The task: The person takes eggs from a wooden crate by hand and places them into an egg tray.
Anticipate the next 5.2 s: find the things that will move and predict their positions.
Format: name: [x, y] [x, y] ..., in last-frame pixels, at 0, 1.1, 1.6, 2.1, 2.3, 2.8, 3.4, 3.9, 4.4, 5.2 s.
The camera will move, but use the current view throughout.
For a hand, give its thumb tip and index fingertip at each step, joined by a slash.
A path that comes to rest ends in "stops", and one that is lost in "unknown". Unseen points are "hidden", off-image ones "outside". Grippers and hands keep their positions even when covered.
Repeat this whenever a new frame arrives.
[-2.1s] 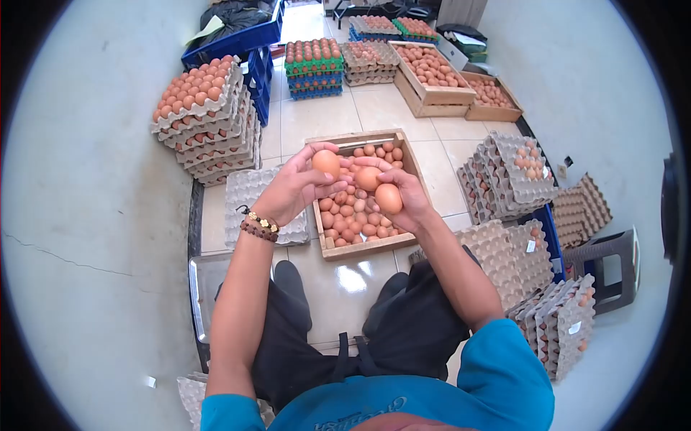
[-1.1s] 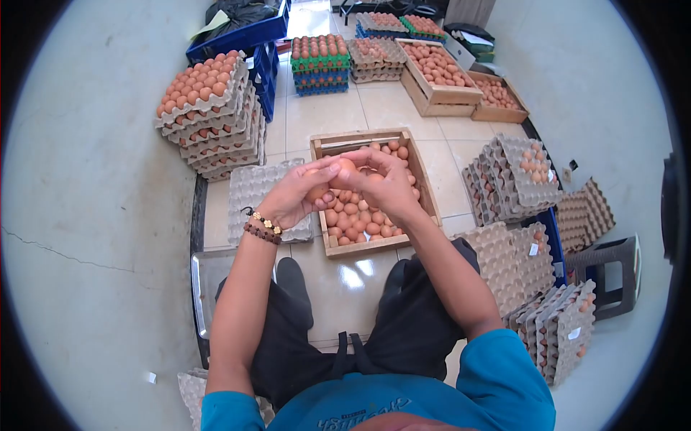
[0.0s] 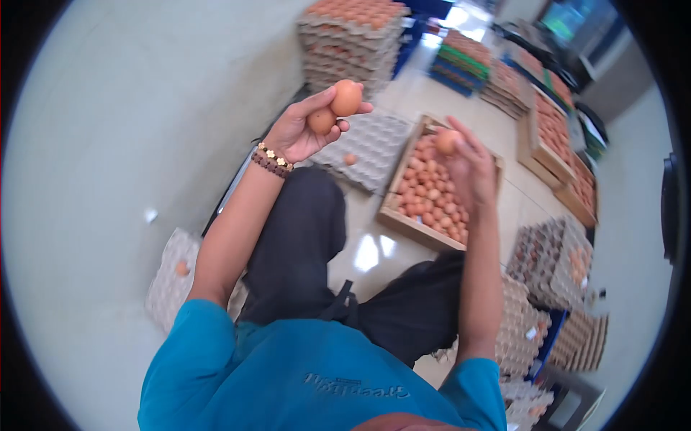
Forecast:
brown egg: [322, 121] hidden [185, 294] [187, 293] [187, 293] [187, 293] [187, 293] hidden hidden hidden
brown egg: [345, 98] [194, 279] [194, 279] [194, 279] [194, 279] [194, 279] [194, 279] hidden hidden hidden
brown egg: [446, 142] [449, 144] [440, 147] [289, 264] [283, 270] [159, 279] [177, 281] hidden hidden hidden
left hand: [326, 86]/[355, 87] [179, 285]/[180, 281] [188, 292]/[180, 286] [282, 283]/[273, 239] [291, 286]/[285, 248] [168, 281]/[154, 273] [167, 282]/[159, 271] [199, 265]/[194, 251] [202, 263]/[200, 252] [209, 263]/[210, 252]
right hand: [458, 138]/[448, 119] [458, 137]/[450, 127] [451, 140]/[445, 132] [289, 279]/[288, 246] [285, 286]/[281, 256] [454, 150]/[456, 137] [471, 193]/[476, 195] [454, 232]/[462, 227] [454, 233]/[461, 228] [460, 220]/[467, 228]

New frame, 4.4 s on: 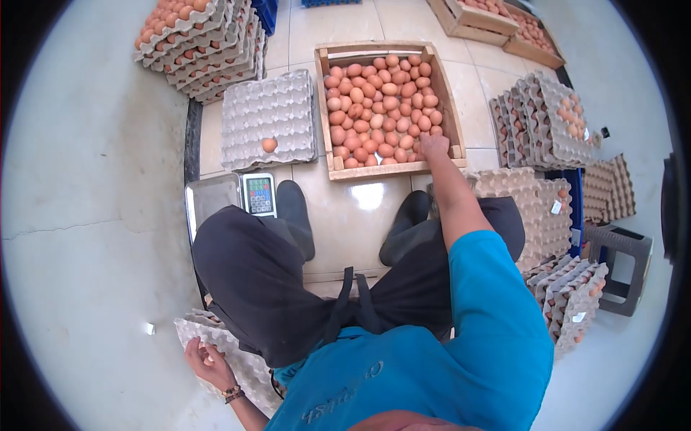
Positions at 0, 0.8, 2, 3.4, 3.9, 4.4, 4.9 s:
brown egg: hidden hidden [361, 78] [249, 142] hidden hidden hidden
brown egg: hidden hidden [384, 72] [387, 96] [338, 110] [305, 126] [265, 126]
brown egg: hidden hidden [383, 98] [406, 140] [362, 150] [341, 167] [378, 148]
left hand: [206, 346]/[197, 337] [210, 343]/[203, 335] [179, 287]/[172, 279] [256, 147]/[246, 133] [264, 131]/[260, 118] [299, 141]/[305, 101] [271, 132]/[263, 119]
right hand: [420, 148]/[424, 138] [419, 132]/[431, 134] [386, 61]/[371, 70] [407, 65]/[367, 85] [347, 79]/[326, 104] [327, 90]/[303, 123] [383, 88]/[346, 112]

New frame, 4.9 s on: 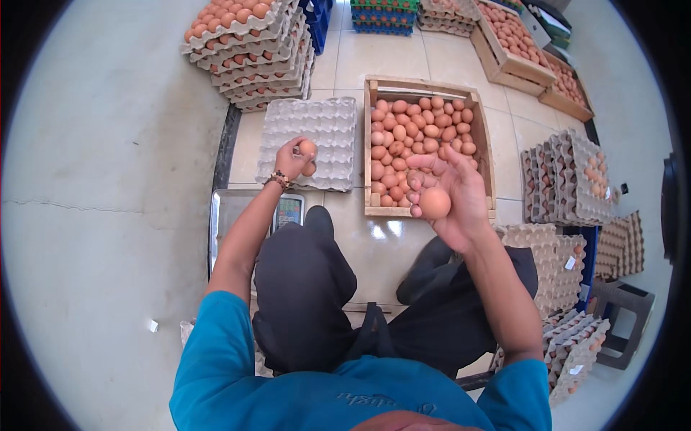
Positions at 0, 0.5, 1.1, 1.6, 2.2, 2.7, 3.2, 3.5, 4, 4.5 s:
brown egg: [434, 203] [401, 185] [250, 213] [199, 363] [216, 349] [210, 359] [217, 352] [221, 349] [224, 346] hidden
left hand: [313, 157]/[306, 141] [331, 147]/[332, 136] [262, 225]/[259, 189] [206, 363]/[191, 356] [216, 360]/[210, 352] [212, 347]/[206, 340] [218, 339]/[216, 333] [222, 337]/[220, 331] [227, 335]/[225, 330] [239, 333]/[230, 326]
right hand: [448, 145]/[409, 162] [424, 154]/[390, 161] [405, 146]/[352, 166] [414, 171]/[380, 156] [441, 160]/[450, 160] [393, 155]/[399, 121] [397, 155]/[397, 125] [399, 156]/[396, 130] [397, 152]/[396, 128] [402, 149]/[394, 128]

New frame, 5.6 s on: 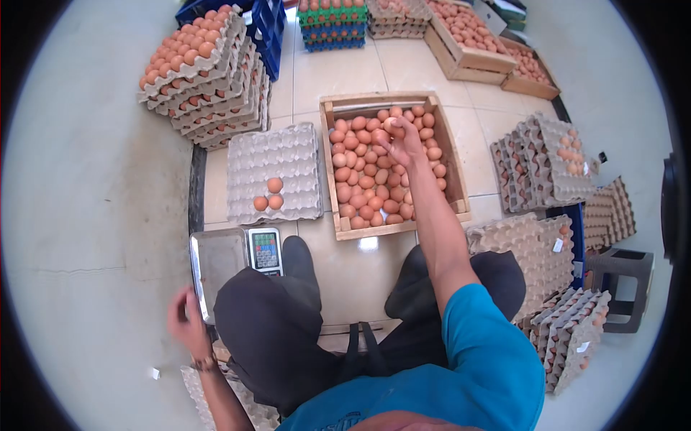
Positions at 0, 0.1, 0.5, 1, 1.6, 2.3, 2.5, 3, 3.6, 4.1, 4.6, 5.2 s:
brown egg: [380, 137] [378, 125] [342, 134] [294, 144] [292, 181] stops
pale brown egg: [392, 125] [392, 114] [359, 93] [426, 86] [446, 114] [344, 166] [312, 156] [274, 162] [290, 166] stops
brown egg: [398, 134] [404, 124] [418, 122] [452, 116] [461, 138] [361, 185] [383, 168] [391, 159] [398, 151] [336, 159] [213, 238] [173, 388]
left hand: [189, 295]/[188, 289] [209, 248]/[205, 232] [331, 116]/[347, 119] [300, 162]/[302, 132] [292, 187]/[292, 176] [344, 180]/[347, 148] [307, 167]/[324, 139] [280, 168]/[274, 152] [297, 136]/[301, 126] [347, 172]/[347, 139] [193, 234]/[217, 192] [166, 382]/[163, 370]
right hand: [392, 121]/[393, 114] [401, 111]/[394, 99] [382, 117]/[351, 66] [444, 93]/[432, 57] [453, 117]/[440, 93] [345, 204]/[322, 145] [370, 185]/[349, 120] [416, 143]/[408, 131] [406, 115]/[378, 138] [388, 109]/[331, 151] [375, 163]/[380, 164] [360, 218]/[359, 199]

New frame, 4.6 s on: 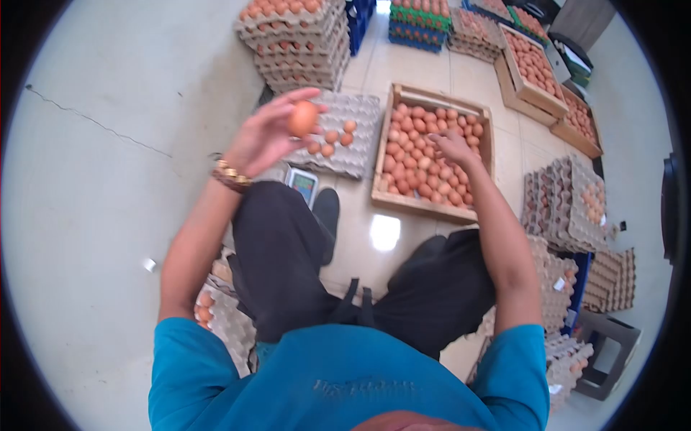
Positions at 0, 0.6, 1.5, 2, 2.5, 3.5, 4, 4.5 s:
brown egg: [302, 119] [166, 274] [179, 299] [183, 297] [183, 297] hidden hidden hidden
brown egg: hidden hidden hidden hidden hidden hidden [420, 142] [415, 99]
pale brown egg: hidden hidden hidden hidden hidden hidden [446, 142] [477, 101]
brown egg: hidden hidden hidden hidden hidden hidden [433, 159] [453, 130]
left hand: [294, 104]/[317, 91] [162, 268]/[164, 258] [179, 302]/[174, 297] [171, 302]/[167, 295] [172, 295]/[170, 289] [188, 236]/[189, 227] [359, 154]/[370, 131] [425, 105]/[425, 90]
right hand: [427, 138]/[429, 143] [396, 189]/[399, 175] [385, 188]/[382, 166] [388, 186]/[386, 178] [391, 185]/[394, 180] [404, 174]/[407, 168] [429, 140]/[430, 135] [446, 102]/[444, 98]

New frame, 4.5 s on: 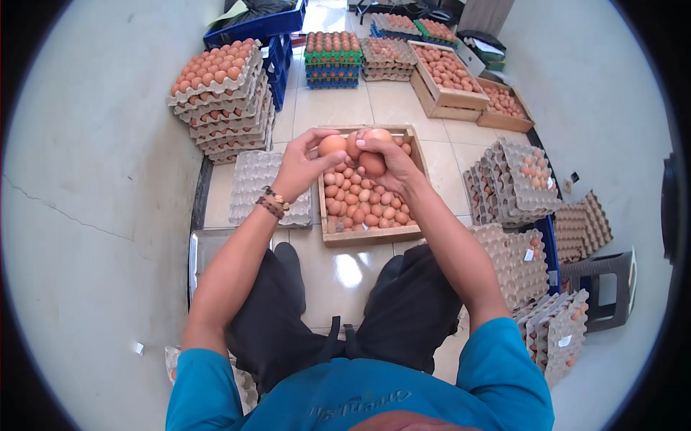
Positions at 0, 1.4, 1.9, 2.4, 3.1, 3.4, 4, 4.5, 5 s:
brown egg: [333, 148] [290, 204] stops
pale brown egg: [377, 139] [384, 146] [359, 164] [351, 155] [300, 206] stops
brown egg: [355, 145] hidden hidden [354, 180] [364, 166] [355, 155] [325, 145] [298, 187] [302, 191]
brown egg: [373, 163] [388, 169] [368, 186] [375, 191] [385, 182] [380, 171] [377, 163] [371, 163] [365, 161]
left hand: [342, 150]/[341, 136] [287, 206]/[285, 198] [355, 173]/[367, 157] [343, 164]/[345, 131] [299, 209]/[301, 201] [329, 158]/[330, 148] [314, 138]/[321, 134] [304, 191]/[297, 182] [306, 157]/[305, 151]
right hand: [361, 141]/[359, 138] [367, 158]/[368, 147] [346, 185]/[345, 173] [353, 196]/[346, 183] [363, 169]/[352, 166] [358, 156]/[350, 155] [379, 136]/[361, 149] [367, 151]/[365, 152] [362, 149]/[356, 151]

